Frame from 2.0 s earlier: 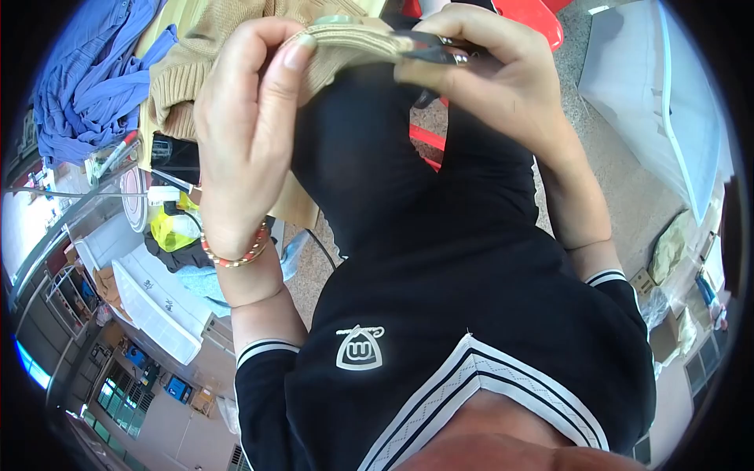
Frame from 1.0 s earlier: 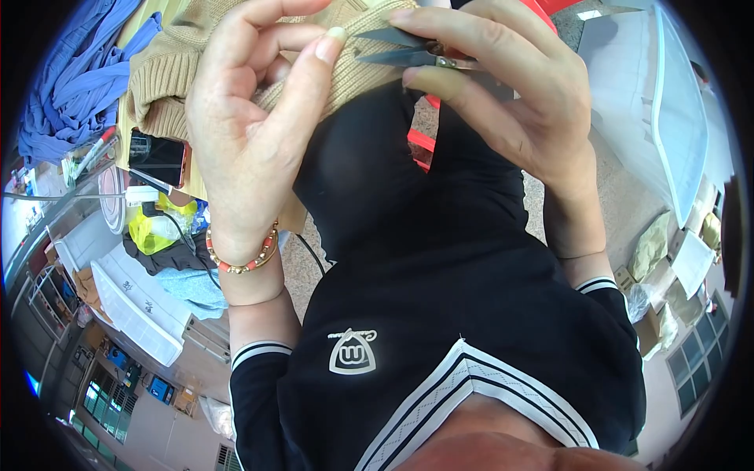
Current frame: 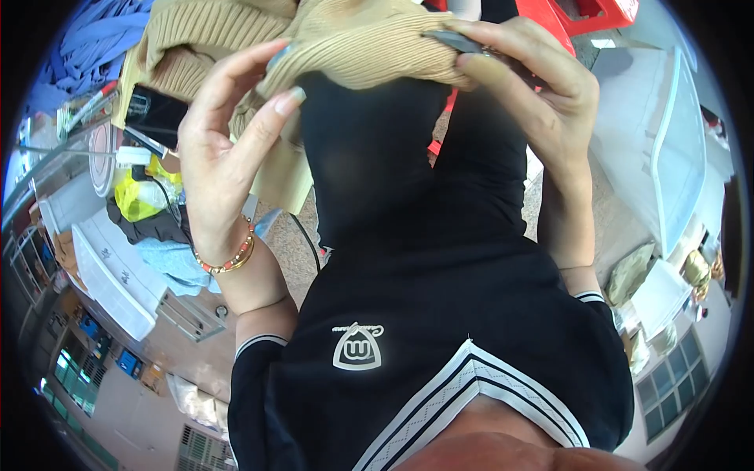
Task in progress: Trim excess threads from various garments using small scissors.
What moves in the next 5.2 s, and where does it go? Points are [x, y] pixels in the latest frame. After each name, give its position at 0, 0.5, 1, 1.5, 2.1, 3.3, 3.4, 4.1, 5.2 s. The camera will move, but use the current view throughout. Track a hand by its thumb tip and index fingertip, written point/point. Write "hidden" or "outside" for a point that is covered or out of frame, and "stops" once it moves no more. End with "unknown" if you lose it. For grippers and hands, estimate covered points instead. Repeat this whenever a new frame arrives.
tan knit cardigan: [318, 41] [309, 24] [324, 23] [350, 37] [399, 42] [323, 24] [324, 22] [337, 16] [289, 11]
small thread scissors: [462, 44] [437, 38] [431, 30] [456, 13] [635, 75] [617, 39] [618, 37] [632, 40] outside
left hand: [293, 100]/[277, 49] [266, 50]/[269, 20] [331, 33]/outside [332, 35]/outside [330, 71]/[348, 31] [286, 71]/[295, 52] [275, 67]/[286, 50] [183, 64]/[222, 26] [235, 43]/[161, 24]
right hand: [467, 67]/[456, 25] [425, 79]/[418, 6] [425, 64]/outside [438, 62]/[435, 0] [594, 85]/[575, 47] [601, 36]/[591, 41] [600, 36]/[591, 42] [614, 34]/[607, 41] [508, 3]/outside

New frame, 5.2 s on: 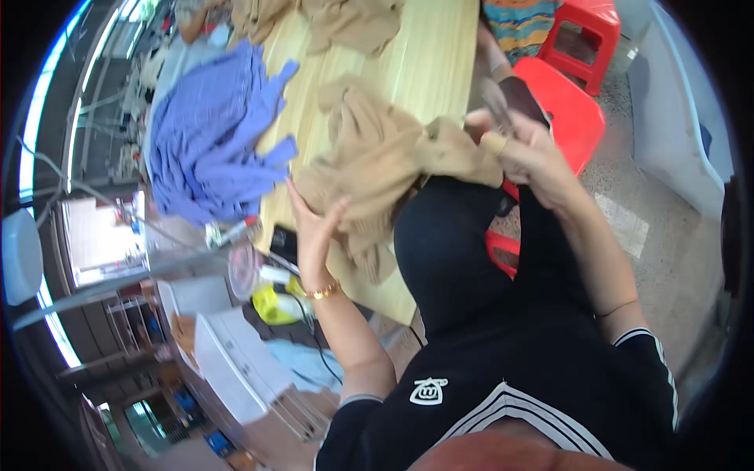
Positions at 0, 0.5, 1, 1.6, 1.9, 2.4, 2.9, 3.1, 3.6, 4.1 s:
tan knit cardigan: [377, 165] [366, 141] outside [361, 41] stops
small thread scissors: [498, 108] [590, 147] [609, 175] [592, 180] [574, 180] stops
blue ribbed garment with hooks: [212, 124] [212, 124] [212, 124] [212, 124] [212, 124] [212, 124] [202, 165] [210, 143] [222, 129] [225, 132]
left hand: [345, 202]/[286, 182] [299, 180]/[316, 168] unknown
right hand: [492, 136]/[477, 125] [574, 154]/[567, 148] [591, 175]/[587, 169] [581, 182]/[570, 176] [561, 181]/[551, 179] [560, 186]/[552, 184] stops

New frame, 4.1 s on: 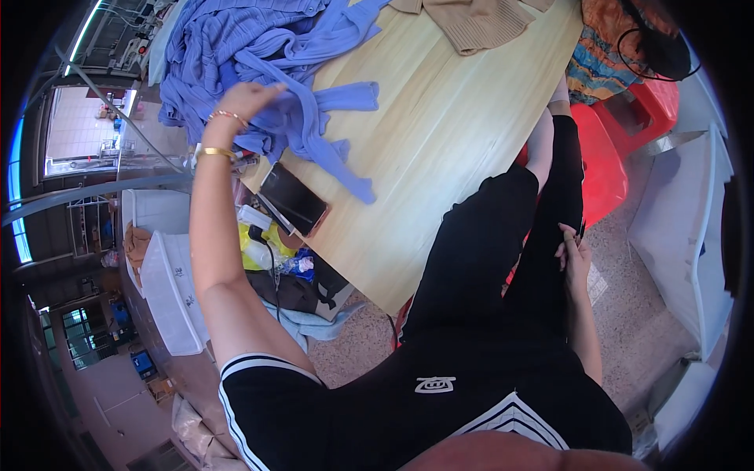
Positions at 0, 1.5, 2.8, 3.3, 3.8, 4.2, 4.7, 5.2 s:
small thread scissors: [581, 233] [576, 231] [584, 218] [545, 184] [642, 241] [521, 300] [553, 293] [585, 286]
blue ribbed garment with hooks: [259, 47] [351, 57] [428, 117] [446, 156] [479, 243] [446, 235] [467, 247] [507, 242]
left hand: [285, 88]/[269, 98] [399, 147]/[408, 147] [293, 25]/[302, 21] unknown
right hand: [568, 231]/[559, 227] [565, 231]/[556, 226] [566, 217]/[555, 204] [468, 204]/[508, 115] [602, 195]/[603, 186] [524, 268]/[516, 254] [532, 268]/[539, 247] [541, 279]/[551, 250]

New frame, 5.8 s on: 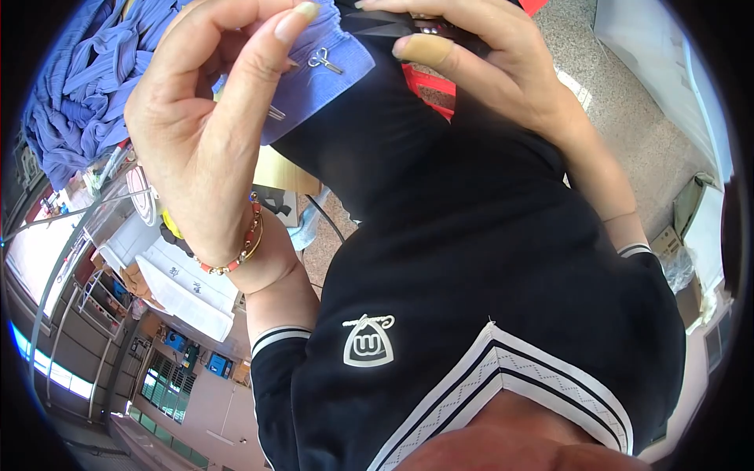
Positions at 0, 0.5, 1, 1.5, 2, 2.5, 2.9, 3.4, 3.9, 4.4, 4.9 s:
small thread scissors: [412, 26] [377, 38] [370, 40] [373, 36] [372, 33] [426, 6] [392, 31] [383, 40] [393, 38] [372, 55] [365, 60]
blue ribbed garment with hooks: [312, 59] [313, 70] [313, 69] [312, 68] [317, 70] [291, 73] stops
left hand: [272, 34]/[277, 12] [282, 21]/[289, 0] unknown
right hand: [407, 55]/[379, 1] [388, 63]/outside [389, 69]/[346, 10] [386, 65]/[341, 11] [384, 62]/[345, 16] [396, 41]/outside [388, 82]/[343, 4] [388, 92]/[336, 15] [389, 91]/[342, 12] [379, 106]/[325, 30] [378, 110]/[323, 36]

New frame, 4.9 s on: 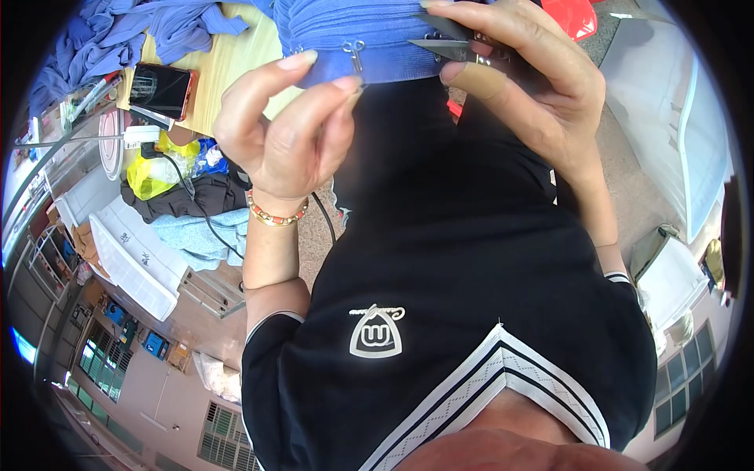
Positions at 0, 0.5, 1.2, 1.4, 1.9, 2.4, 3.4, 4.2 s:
small thread scissors: [459, 42] [445, 37] [456, 31] [435, 27] [395, 27] [393, 23] [591, 38] hidden
blue ribbed garment with hooks: [353, 29] [350, 27] [385, 31] [368, 25] [357, 17] [343, 22] [400, 27] outside
left hand: [354, 89]/[353, 83] [272, 66]/[267, 53] [336, 27]/[330, 9] [290, 10]/outside [277, 7]/outside [235, 19]/outside [332, 41]/outside [403, 26]/[423, 4]
right hand: [448, 92]/[430, 3] [444, 88]/outside [453, 83]/outside [444, 75]/outside [424, 60]/outside [416, 51]/outside [555, 35]/[581, 25] [536, 17]/[558, 15]

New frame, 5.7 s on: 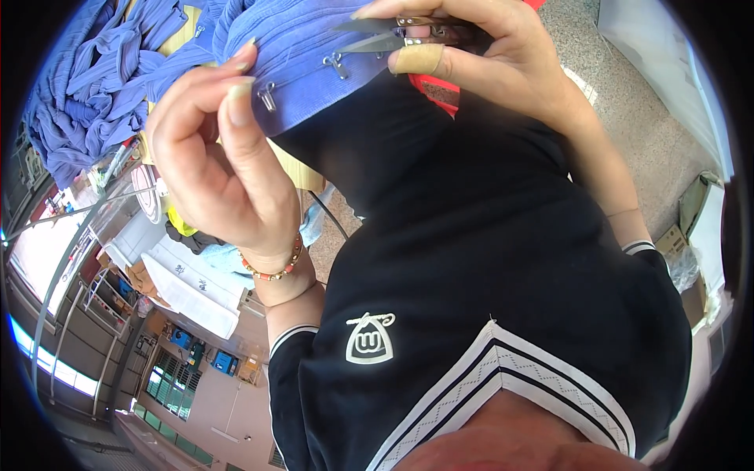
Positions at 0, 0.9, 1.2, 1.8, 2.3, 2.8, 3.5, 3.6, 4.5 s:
small thread scissors: [395, 34] [315, 74] [313, 68] outside hidden hidden outside [389, 10] [365, 48]
blue ribbed garment with hooks: [306, 47] [282, 75] [278, 78] [290, 71] [333, 17] outside [323, 31] [324, 36] [322, 61]
left hand: [241, 82]/[231, 76] [230, 79]/[240, 56] [216, 85]/[230, 54] [217, 118]/[224, 85] [283, 75]/[275, 52] [344, 49]/[343, 20] [290, 47]/[279, 43] [289, 39]/[276, 35] [276, 48]/[282, 33]
right hand: [399, 71]/[360, 15] [349, 88]/[303, 45] [352, 83]/[308, 46] [409, 49]/[426, 15] outside outside [402, 31]/outside [401, 45]/outside [382, 73]/[335, 24]

